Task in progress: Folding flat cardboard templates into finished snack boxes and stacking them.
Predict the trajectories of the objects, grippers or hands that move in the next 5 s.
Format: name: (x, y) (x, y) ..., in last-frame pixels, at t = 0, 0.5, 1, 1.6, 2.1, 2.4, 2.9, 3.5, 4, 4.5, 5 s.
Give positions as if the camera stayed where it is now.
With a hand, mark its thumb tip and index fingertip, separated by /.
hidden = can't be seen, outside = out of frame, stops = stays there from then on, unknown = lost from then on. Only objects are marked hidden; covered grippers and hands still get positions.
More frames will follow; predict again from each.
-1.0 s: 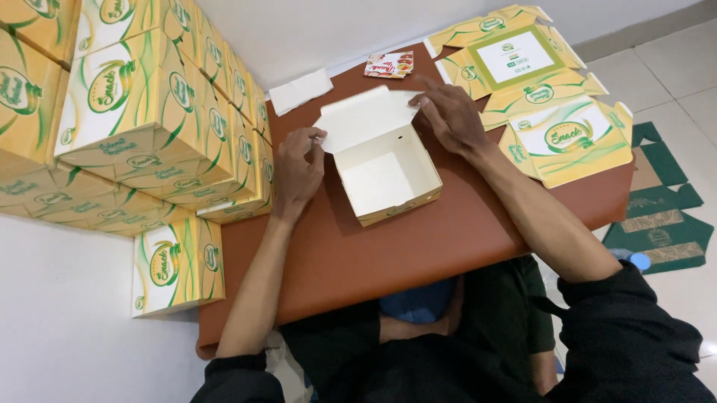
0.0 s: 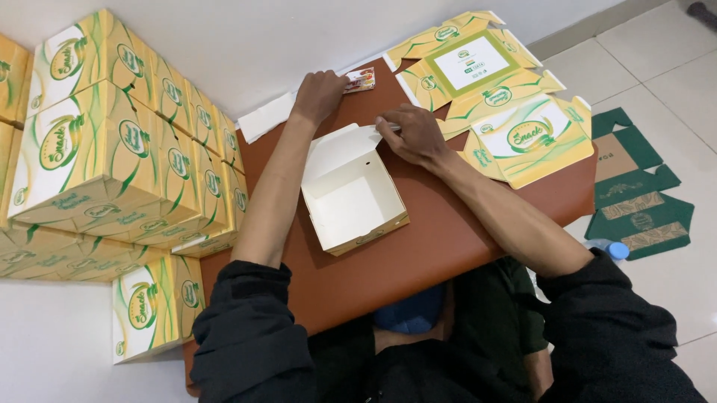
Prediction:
yellow and green snack box: (353, 201) (363, 201) (353, 197) (352, 199) (353, 198) (353, 198) (355, 195) (354, 194) (342, 157) (344, 160) (344, 162)
red and white thank-you card: (357, 79) (360, 162) (357, 201) (357, 201) (357, 201) (357, 201) hidden hidden hidden hidden hidden
white folded napkin: (267, 116) (267, 116) (284, 107) (278, 107) (275, 114) (280, 114) (369, 193) (330, 164) stops
left hand: (335, 88)/(336, 88) (343, 187)/(347, 170) (279, 113)/(281, 105) (269, 117)/(269, 114) (265, 106)/(265, 106) (274, 107)/(272, 104) (364, 205)/(362, 193) (277, 147)/(270, 135) (291, 155)/(281, 129) (303, 165)/(296, 141) (302, 166)/(295, 144)
right hand: (378, 120)/(381, 126) (378, 114)/(381, 124) (379, 117)/(383, 125) (377, 117)/(382, 128) (382, 121)/(383, 124) (382, 121)/(382, 123) (380, 116)/(384, 123) (389, 107)/(382, 99) (376, 120)/(378, 93) (373, 131)/(370, 107) (374, 134)/(371, 108)

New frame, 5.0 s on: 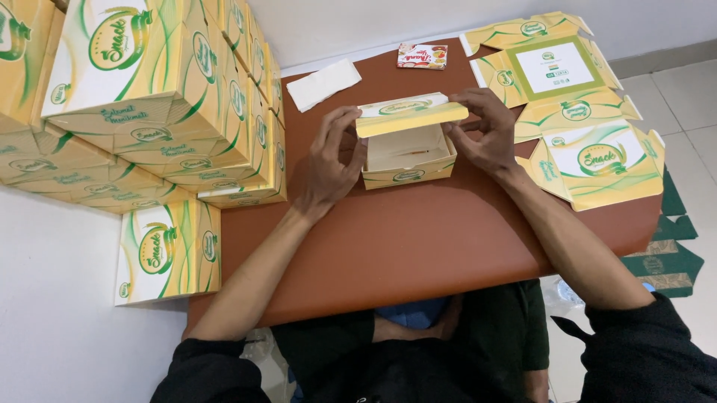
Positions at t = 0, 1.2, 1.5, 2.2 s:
yellow and green snack box: (409, 143) (399, 126) stops
left hand: (365, 137)/(363, 112) (376, 154)/(391, 134) (373, 156)/(389, 140) (386, 164)/(396, 148)
right hand: (446, 120)/(452, 91) (432, 138)/(430, 121) (428, 141)/(423, 129) (409, 156)/(402, 146)

